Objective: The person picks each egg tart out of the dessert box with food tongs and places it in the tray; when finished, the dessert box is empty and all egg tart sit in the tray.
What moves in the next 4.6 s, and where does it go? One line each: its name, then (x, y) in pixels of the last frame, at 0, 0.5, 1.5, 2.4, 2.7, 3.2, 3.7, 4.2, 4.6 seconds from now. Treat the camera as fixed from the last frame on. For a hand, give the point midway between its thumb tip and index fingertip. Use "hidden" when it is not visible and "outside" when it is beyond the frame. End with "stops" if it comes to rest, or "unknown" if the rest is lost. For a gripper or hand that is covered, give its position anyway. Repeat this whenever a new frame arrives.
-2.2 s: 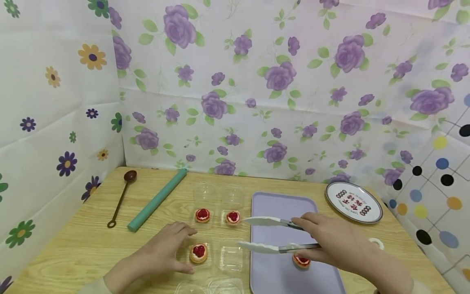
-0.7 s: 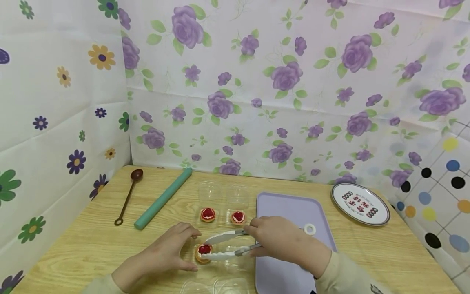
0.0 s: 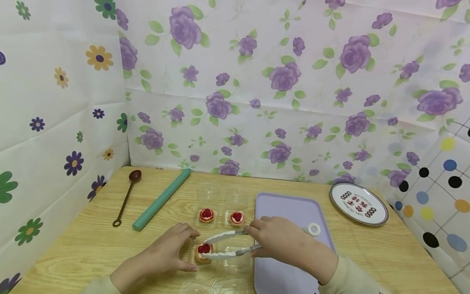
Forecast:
white-tipped food tongs: (247, 243) (268, 234) (313, 239) (334, 261) (336, 258) (328, 242) (314, 223) (295, 212) (281, 209)
egg tart with red topping: (203, 252) (221, 238) (260, 238) (281, 257) (283, 256) stops
left hand: (198, 249) (198, 248) (198, 249) (200, 248) (200, 249) (204, 236) (215, 215) (224, 207) (225, 208)
right hand: (246, 240) (264, 233) (307, 241) (328, 262) (328, 258) (322, 244) (308, 225) (288, 213) (277, 211)

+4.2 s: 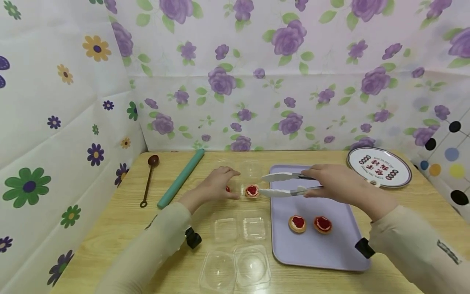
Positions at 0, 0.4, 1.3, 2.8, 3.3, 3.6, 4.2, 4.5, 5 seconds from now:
white-tipped food tongs: (306, 184) (293, 182) (287, 185) (329, 182) (350, 191) (358, 200) (367, 208) (367, 204) (349, 189)
egg tart with red topping: (252, 191) (252, 191) (251, 192) (283, 183) (301, 191) (309, 198) (316, 207) stops
left hand: (238, 184) (239, 186) (241, 187) (243, 189) (243, 189) (242, 189) (242, 189) (241, 188) (228, 185)
right hand: (299, 185) (288, 184) (285, 189) (322, 184) (343, 193) (349, 202) (358, 213) (357, 206) (342, 189)

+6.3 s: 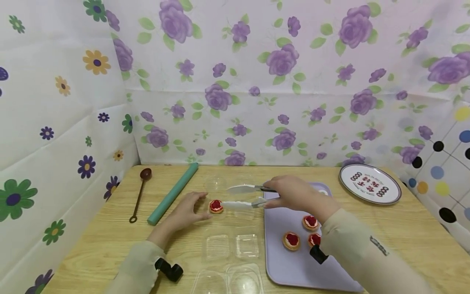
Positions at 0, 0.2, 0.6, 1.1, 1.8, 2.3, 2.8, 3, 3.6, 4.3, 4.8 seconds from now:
white-tipped food tongs: (264, 196) (259, 197) (252, 198) (249, 197) (250, 195) (266, 188) (289, 189) (296, 190) (321, 204) (331, 217) (333, 217)
egg tart with red topping: (216, 207) (216, 207) (216, 207) (217, 206) (216, 204) (229, 195) (248, 192) (254, 192) (276, 205) (286, 219) (287, 220)
right hand: (260, 195) (255, 197) (250, 201) (247, 202) (246, 197) (264, 191) (285, 192) (291, 192) (314, 205) (323, 218) (325, 218)

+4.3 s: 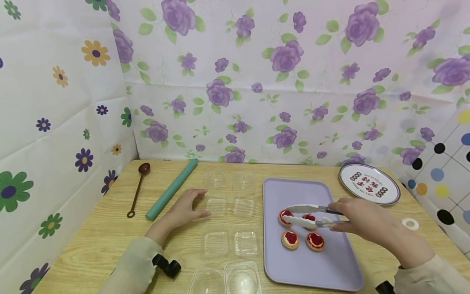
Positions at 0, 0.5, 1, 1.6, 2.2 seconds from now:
white-tipped food tongs: (331, 216) (334, 216) (342, 221) (356, 226) (374, 228)
right hand: (323, 218) (325, 217) (334, 222) (350, 228) (367, 227)

